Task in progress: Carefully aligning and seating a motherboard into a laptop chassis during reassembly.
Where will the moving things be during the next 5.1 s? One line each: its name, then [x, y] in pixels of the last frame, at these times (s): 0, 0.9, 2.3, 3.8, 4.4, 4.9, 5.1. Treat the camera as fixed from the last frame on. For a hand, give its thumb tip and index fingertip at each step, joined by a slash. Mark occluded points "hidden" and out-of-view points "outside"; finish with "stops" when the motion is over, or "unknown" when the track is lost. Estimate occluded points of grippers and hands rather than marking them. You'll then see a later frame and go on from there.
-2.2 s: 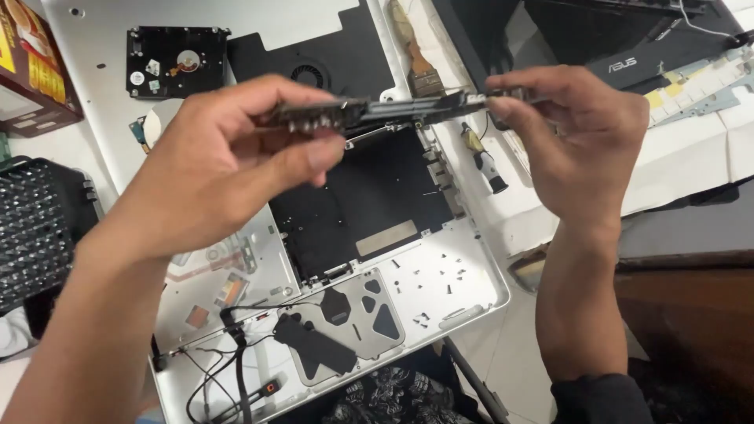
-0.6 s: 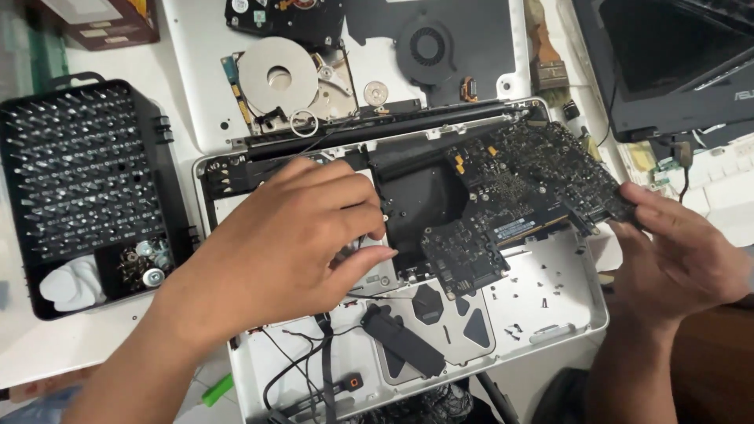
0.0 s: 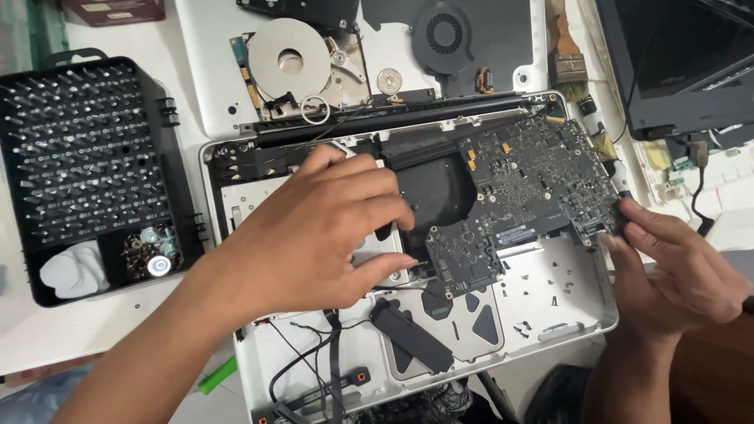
black laptop motherboard: [524, 191] [543, 189] [509, 181] [514, 184] stops
left hand: [413, 267]/[405, 231] [420, 266]/[410, 247] [425, 296]/[399, 276] [463, 358]/[453, 276] [464, 360]/[448, 281] stops
right hand: [603, 225]/[629, 234] [641, 213]/[663, 219] [591, 222]/[615, 234] [588, 233]/[610, 236] [586, 236]/[609, 242] [583, 240]/[596, 239] [580, 239]/[599, 231]

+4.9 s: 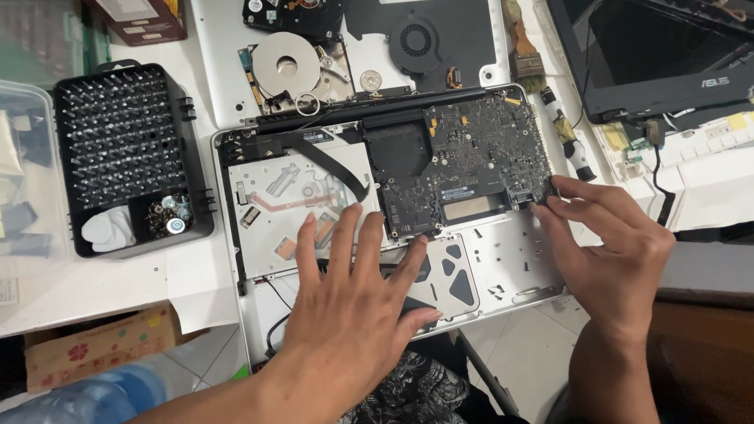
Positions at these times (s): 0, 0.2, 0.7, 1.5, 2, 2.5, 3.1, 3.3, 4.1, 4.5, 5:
left hand: [434, 314]/[417, 243] [436, 314]/[419, 242] [438, 319]/[421, 244] [440, 328]/[424, 244] [428, 241]/[412, 187] [423, 252]/[421, 170] [426, 223]/[417, 166] [427, 217]/[422, 171] [424, 209]/[422, 171] [424, 207]/[418, 172] [431, 212]/[414, 169]
right hand: [538, 204]/[549, 202] [536, 203]/[550, 194] [541, 207]/[555, 181] [546, 218]/[553, 200] [550, 215]/[556, 200] [550, 217]/[558, 200] [549, 214]/[557, 201] [546, 213]/[555, 202] [540, 217]/[550, 200] stops

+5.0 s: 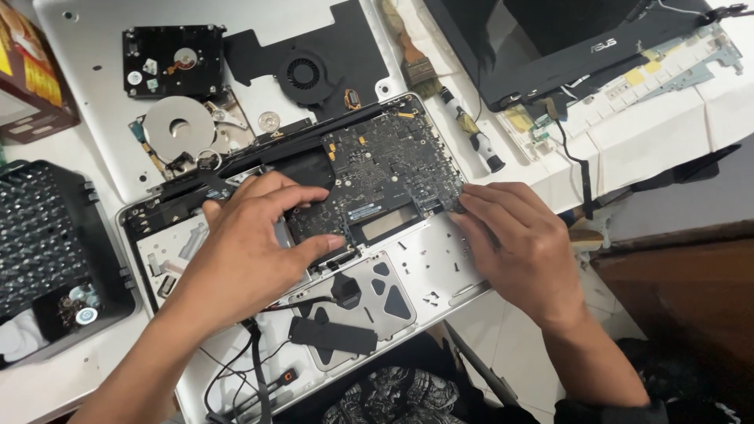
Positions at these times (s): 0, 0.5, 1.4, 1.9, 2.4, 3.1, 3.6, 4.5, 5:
left hand: [343, 241]/[326, 199] [349, 250]/[328, 196] [332, 243]/[330, 198] [332, 261]/[328, 193] [281, 265]/[300, 183] [302, 269]/[306, 253] [319, 275]/[301, 252] [323, 271]/[308, 209] [338, 284]/[317, 220]
right hand: [450, 219]/[456, 200] [454, 216]/[462, 200] [455, 214]/[461, 199] [456, 210]/[463, 197] [458, 209]/[464, 196] [459, 205]/[466, 195] [461, 204]/[468, 195] [452, 215]/[462, 206] [461, 210]/[468, 203]

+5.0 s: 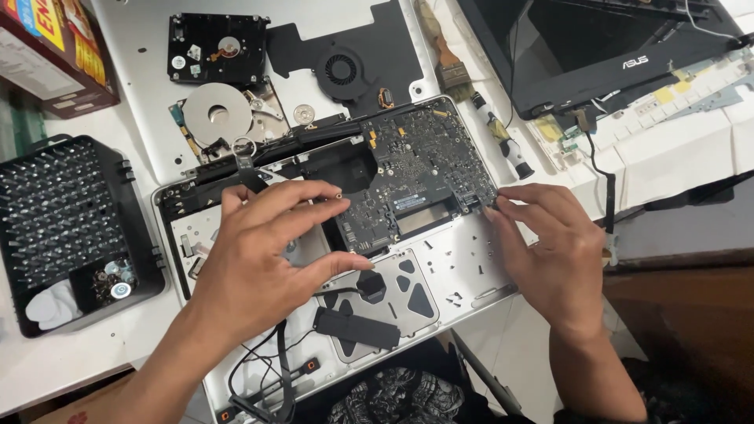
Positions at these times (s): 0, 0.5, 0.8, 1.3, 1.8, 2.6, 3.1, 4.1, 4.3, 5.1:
left hand: [364, 275]/[349, 210] [367, 270]/[351, 203] [360, 275]/[354, 218] [361, 269]/[354, 213] [362, 269]/[346, 196] [356, 270]/[358, 212] [355, 269]/[354, 219] [354, 269]/[355, 220] [353, 269]/[357, 220] [344, 270]/[365, 227]
right hand: [489, 211]/[496, 204] [492, 211]/[498, 205] [489, 212]/[500, 206] [490, 213]/[499, 204] [488, 211]/[497, 203] [481, 222]/[499, 199] [375, 300]/[384, 269] [377, 298]/[367, 259] [381, 296]/[362, 266] [377, 301]/[363, 274]

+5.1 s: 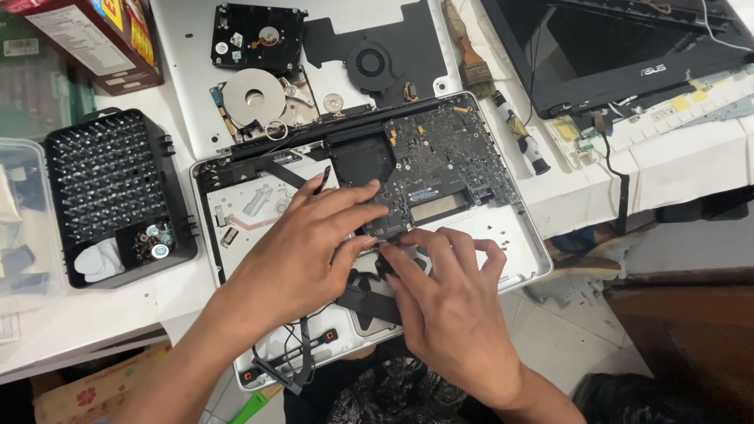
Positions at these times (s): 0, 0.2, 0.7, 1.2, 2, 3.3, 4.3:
black laptop motherboard: [429, 165] [430, 164] [427, 164] [433, 165] [432, 158] [435, 154] [459, 146]
left hand: [364, 246]/[386, 207] [368, 247]/[388, 208] [343, 254]/[373, 229] [384, 245]/[390, 205] [390, 244]/[397, 220] [456, 196]/[442, 153] [515, 192]/[519, 181]
right hand: [395, 276]/[384, 249] [394, 277]/[385, 250] [401, 280]/[393, 264] [541, 224]/[542, 215] [500, 215]/[501, 187] [499, 202]/[516, 183] [528, 219]/[527, 209]

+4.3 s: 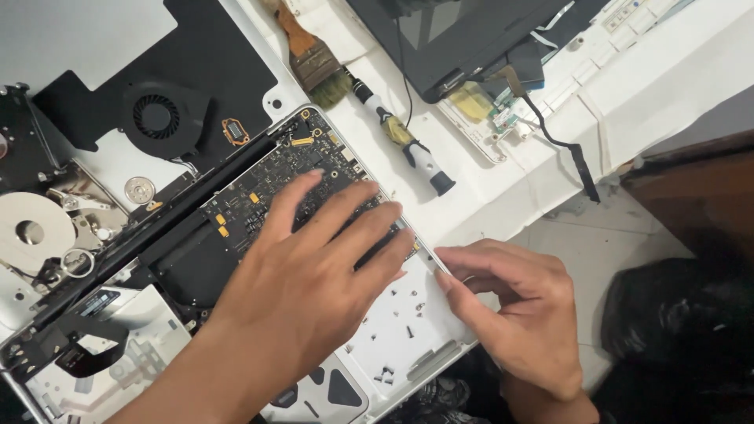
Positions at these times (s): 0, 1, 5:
black laptop motherboard: [295, 224] [341, 212] [365, 204]
left hand: [398, 260]/[401, 238] [425, 276]/[428, 255] [425, 278]/[374, 125]
right hand: [438, 273]/[434, 257] [474, 310]/[455, 257] [419, 321]/[369, 323]

